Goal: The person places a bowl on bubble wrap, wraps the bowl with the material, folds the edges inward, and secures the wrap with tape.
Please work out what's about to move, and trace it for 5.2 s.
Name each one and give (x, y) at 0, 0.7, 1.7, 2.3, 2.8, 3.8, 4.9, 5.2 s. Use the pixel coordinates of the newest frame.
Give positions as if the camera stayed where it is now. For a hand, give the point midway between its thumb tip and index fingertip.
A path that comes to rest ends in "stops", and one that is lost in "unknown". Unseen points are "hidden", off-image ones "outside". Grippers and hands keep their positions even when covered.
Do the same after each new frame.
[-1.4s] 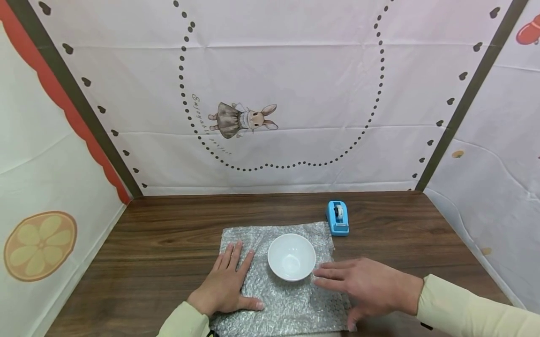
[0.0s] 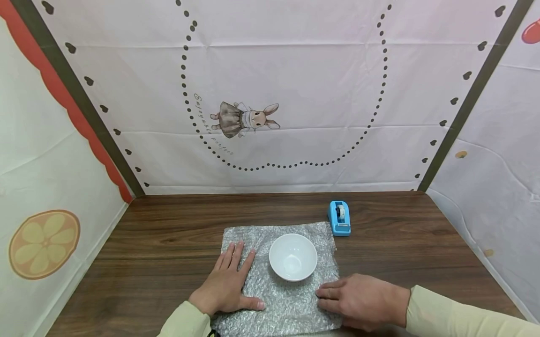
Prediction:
right hand: (316, 310) (320, 301) (320, 293) (320, 292) (321, 288) (321, 279) (306, 278) (305, 275)

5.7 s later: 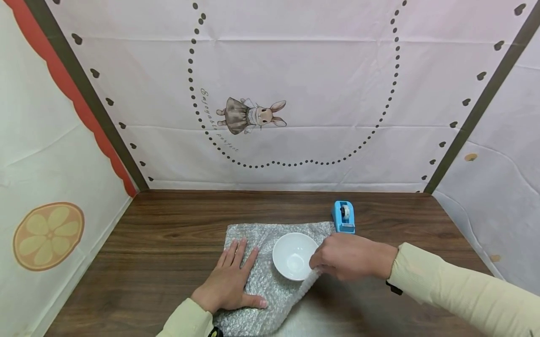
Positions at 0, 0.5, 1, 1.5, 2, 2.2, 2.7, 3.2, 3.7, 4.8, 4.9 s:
bubble wrap sheet: (278, 280) (278, 279) (278, 279) (277, 278) (277, 278) (277, 279) (277, 278) (276, 279) (276, 278) (276, 267) (276, 267)
right hand: (310, 270) (306, 267) (303, 263) (303, 261) (301, 260) (301, 260) (300, 260) (299, 259) stops

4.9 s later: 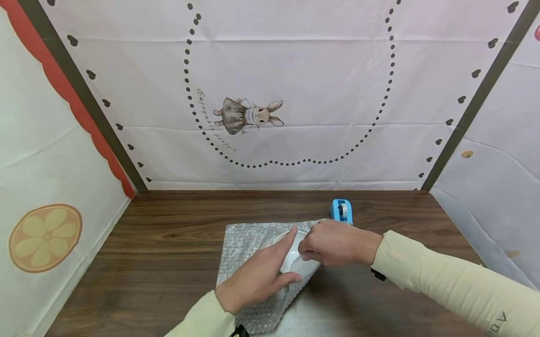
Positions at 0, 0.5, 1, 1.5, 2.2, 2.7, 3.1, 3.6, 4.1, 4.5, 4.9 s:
left hand: (288, 250) (290, 239) (295, 247) (288, 244) (275, 241) (274, 241) (272, 244) (272, 244) stops
right hand: (294, 258) (294, 256) (297, 253) (299, 251) (299, 242) (300, 231) (305, 224) (309, 217) (306, 215) (306, 221) (308, 221)

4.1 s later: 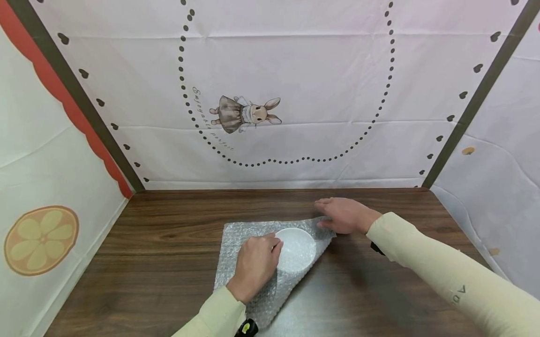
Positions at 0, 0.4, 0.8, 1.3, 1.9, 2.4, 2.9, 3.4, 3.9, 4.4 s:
right hand: (305, 214) (305, 220) (307, 220) (313, 219) (307, 215) (290, 220) (281, 235) (278, 245) (284, 244) (288, 259)

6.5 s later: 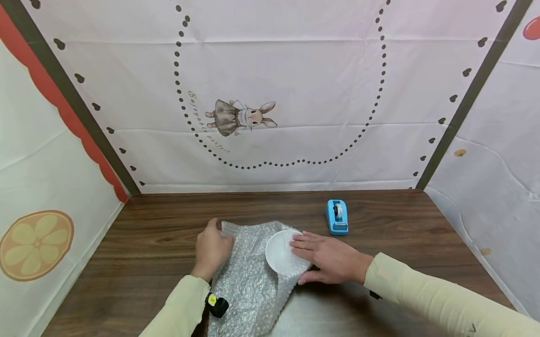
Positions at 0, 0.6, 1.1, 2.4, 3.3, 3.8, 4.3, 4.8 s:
bubble wrap sheet: (258, 271) (260, 271) (266, 270) (269, 262) (267, 261) (267, 261) (273, 267) (265, 275)
left hand: (216, 229) (227, 224) (241, 225) (285, 257) (289, 262) (293, 267) (264, 270) (221, 302)
right hand: (283, 262) (283, 263) (283, 263) (278, 265) (282, 266) (283, 267) (286, 272) (286, 273)

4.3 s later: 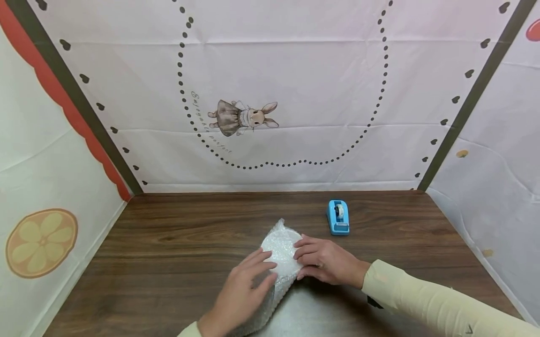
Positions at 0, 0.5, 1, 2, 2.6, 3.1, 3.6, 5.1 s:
bubble wrap sheet: (274, 267) (267, 275) (267, 276) (275, 266) (278, 262) (278, 259) (277, 259) (278, 254)
left hand: (265, 269) (222, 301) (223, 310) (252, 265) (264, 244) (264, 236) (261, 240) (258, 239)
right hand: (287, 272) (287, 272) (286, 271) (285, 273) (283, 275) (283, 276) (280, 274) (280, 263)

